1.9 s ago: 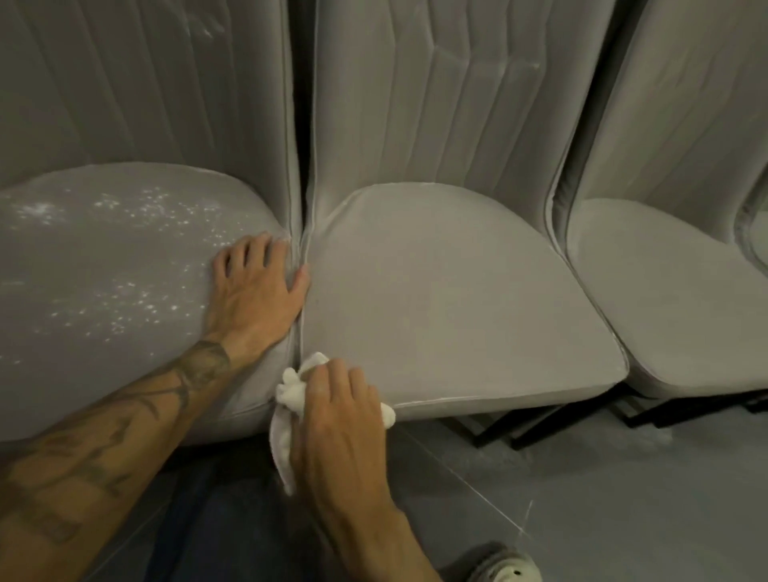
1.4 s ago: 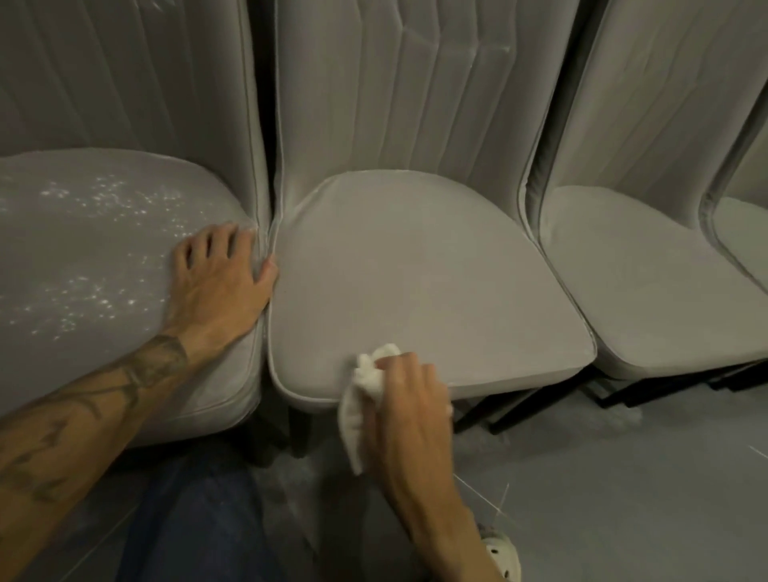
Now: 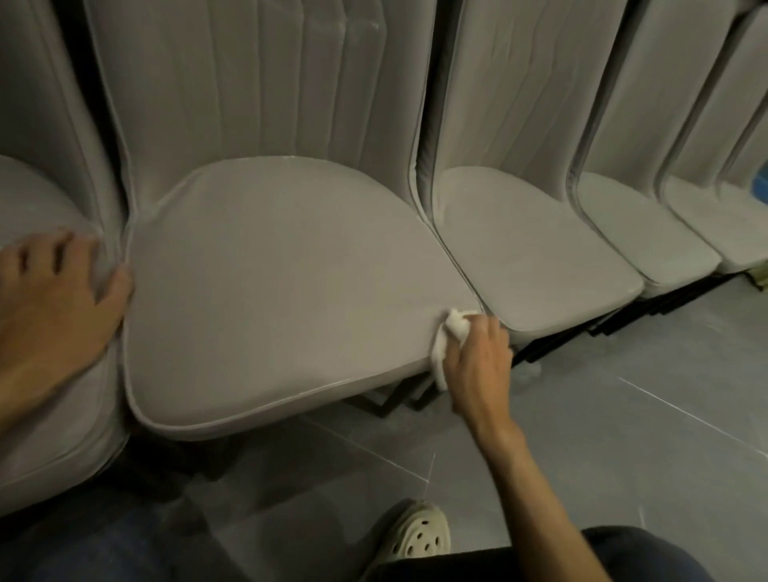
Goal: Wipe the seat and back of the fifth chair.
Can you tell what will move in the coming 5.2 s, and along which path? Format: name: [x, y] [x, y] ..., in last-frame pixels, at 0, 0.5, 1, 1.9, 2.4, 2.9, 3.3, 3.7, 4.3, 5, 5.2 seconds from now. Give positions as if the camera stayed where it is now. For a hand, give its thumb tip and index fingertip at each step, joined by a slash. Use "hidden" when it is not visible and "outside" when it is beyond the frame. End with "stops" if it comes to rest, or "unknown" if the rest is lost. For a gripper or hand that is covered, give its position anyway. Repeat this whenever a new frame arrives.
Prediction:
white cleaning cloth: [456, 340] [473, 299] [457, 270] [388, 209] [345, 181] [351, 185] [325, 176] [278, 177] [242, 188] [229, 203] [219, 224]
right hand: [455, 333]/[463, 332] [469, 280]/[478, 282] [445, 250]/[450, 249] [373, 182]/[375, 184] [327, 164]/[327, 158] [335, 165]/[337, 159] [305, 164]/[301, 157] [258, 172]/[250, 163] [201, 179]/[194, 183] [191, 198]/[176, 188] [190, 221]/[168, 210]

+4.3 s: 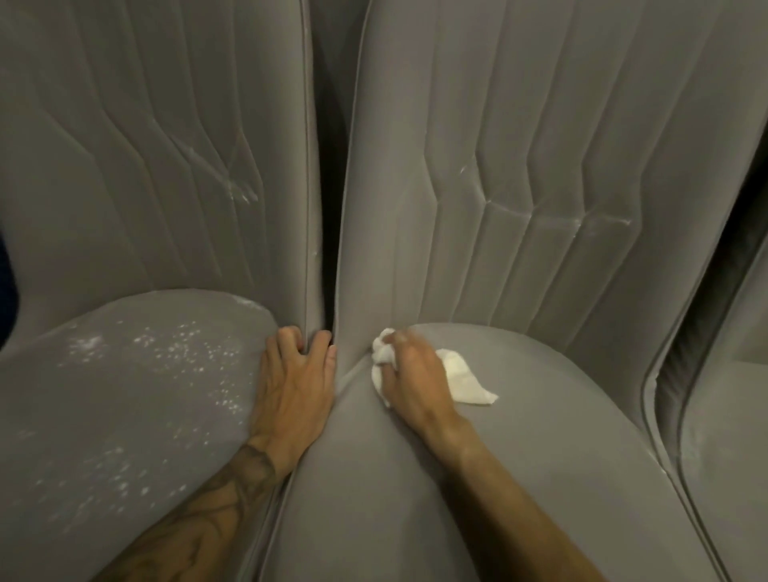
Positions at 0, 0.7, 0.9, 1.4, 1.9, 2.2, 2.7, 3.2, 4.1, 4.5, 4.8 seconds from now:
white cleaning cloth: [422, 372] [405, 389] [388, 420] [409, 390] [384, 418] [403, 386] [382, 411] [538, 237] [673, 141] [690, 78] [636, 189]
left hand: [326, 350]/[317, 352] [319, 366]/[319, 344] [310, 375]/[316, 339] [309, 373]/[316, 336] [308, 374]/[316, 335] [309, 373]/[316, 336] [312, 369]/[315, 339] [378, 212]/[347, 160] [384, 171]/[359, 114] stops
right hand: [387, 359]/[380, 360] [372, 379]/[363, 364] [363, 413]/[348, 395] [380, 375]/[370, 353] [348, 416]/[342, 408] [375, 367]/[369, 363] [350, 406]/[344, 398] [538, 231]/[547, 199] [667, 129]/[693, 97] [696, 44]/[734, 22] [625, 176]/[640, 141]

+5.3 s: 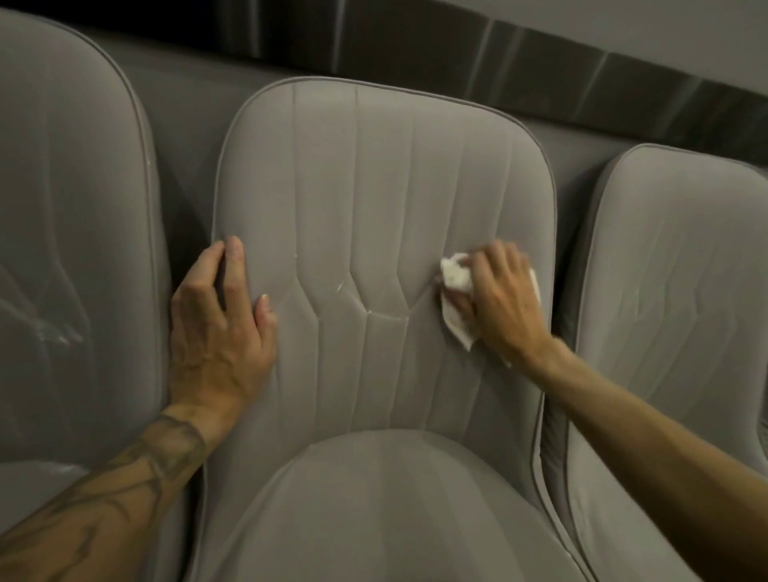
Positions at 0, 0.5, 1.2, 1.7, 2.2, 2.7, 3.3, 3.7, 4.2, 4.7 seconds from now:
white cleaning cloth: [473, 295] [487, 243] [476, 251] [475, 251] [484, 216] [451, 323] [446, 293] [447, 278] [441, 294] [461, 325]
right hand: [447, 273]/[470, 267] [472, 217]/[486, 209] [442, 250]/[457, 232] [442, 239]/[457, 231] [453, 205]/[470, 199] [419, 320]/[429, 303] [420, 280]/[433, 270] [418, 270]/[434, 258] [410, 289]/[420, 274] [429, 322]/[440, 306]

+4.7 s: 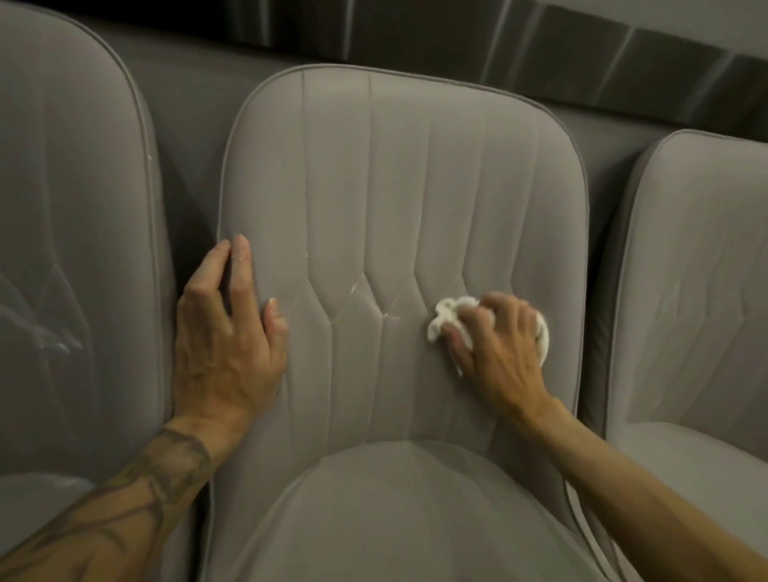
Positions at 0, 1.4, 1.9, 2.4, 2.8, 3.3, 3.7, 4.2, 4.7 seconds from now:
white cleaning cloth: [482, 330] [437, 134] [416, 135] [403, 162] [397, 164] [381, 176] [383, 282] [369, 320] [339, 116]
left hand: [262, 298]/[225, 242] [260, 296]/[224, 241] [261, 296]/[226, 243] [261, 295]/[226, 244] [263, 297]/[228, 244] [265, 295]/[230, 245] [260, 296]/[225, 243] [262, 297]/[233, 234] [228, 273]/[217, 221]
right hand: [448, 327]/[459, 309] [407, 99]/[429, 103] [384, 97]/[405, 104] [373, 134]/[393, 135] [371, 130]/[390, 132] [360, 139]/[383, 144] [358, 266]/[373, 257] [336, 304]/[350, 295] [288, 71]/[321, 70]

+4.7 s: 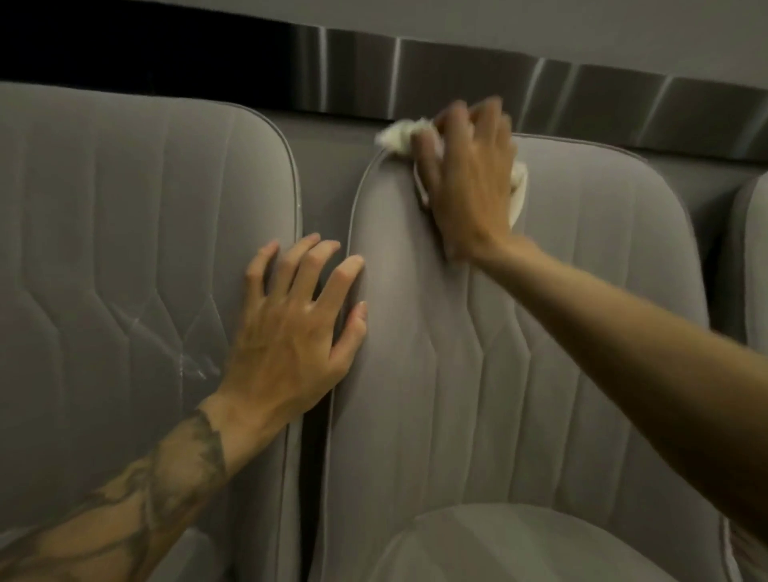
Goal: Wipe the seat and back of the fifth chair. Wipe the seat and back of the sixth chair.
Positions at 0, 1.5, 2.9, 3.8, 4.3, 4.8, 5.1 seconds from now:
white cleaning cloth: [454, 166] [415, 191] [482, 558] outside outside outside outside
left hand: [353, 304]/[345, 257] [304, 283]/[305, 250] [334, 402]/[327, 366] outside/[228, 545] outside outside outside
right hand: [417, 130]/[437, 131] [377, 156]/[396, 152] [425, 516]/[438, 511] outside outside outside outside

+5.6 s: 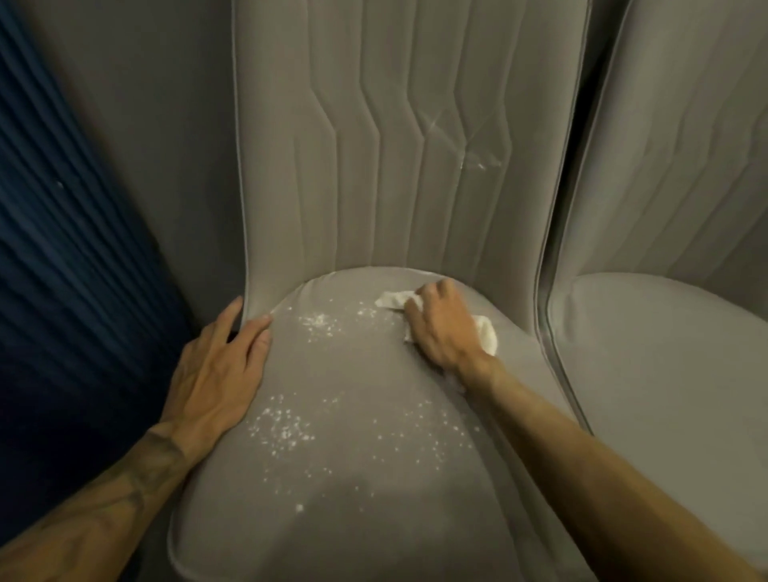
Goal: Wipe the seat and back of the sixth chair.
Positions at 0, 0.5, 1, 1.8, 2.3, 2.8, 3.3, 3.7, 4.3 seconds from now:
white cleaning cloth: [439, 326] [428, 329] [394, 333] [376, 317] [362, 331] [355, 328] [338, 325] [338, 339] [318, 320]
left hand: [264, 333]/[267, 322] [263, 335]/[266, 321] [263, 334]/[265, 319] [261, 337]/[262, 320] [262, 337]/[263, 320] [262, 335]/[265, 319] [256, 336]/[260, 317] [250, 336]/[245, 304] [246, 332]/[249, 299]
right hand: [412, 303]/[419, 306] [404, 309]/[411, 310] [364, 318]/[373, 319] [347, 297]/[355, 302] [335, 315]/[343, 320] [323, 317]/[334, 317] [302, 313]/[312, 309] [299, 330]/[304, 325] [275, 307]/[290, 303]

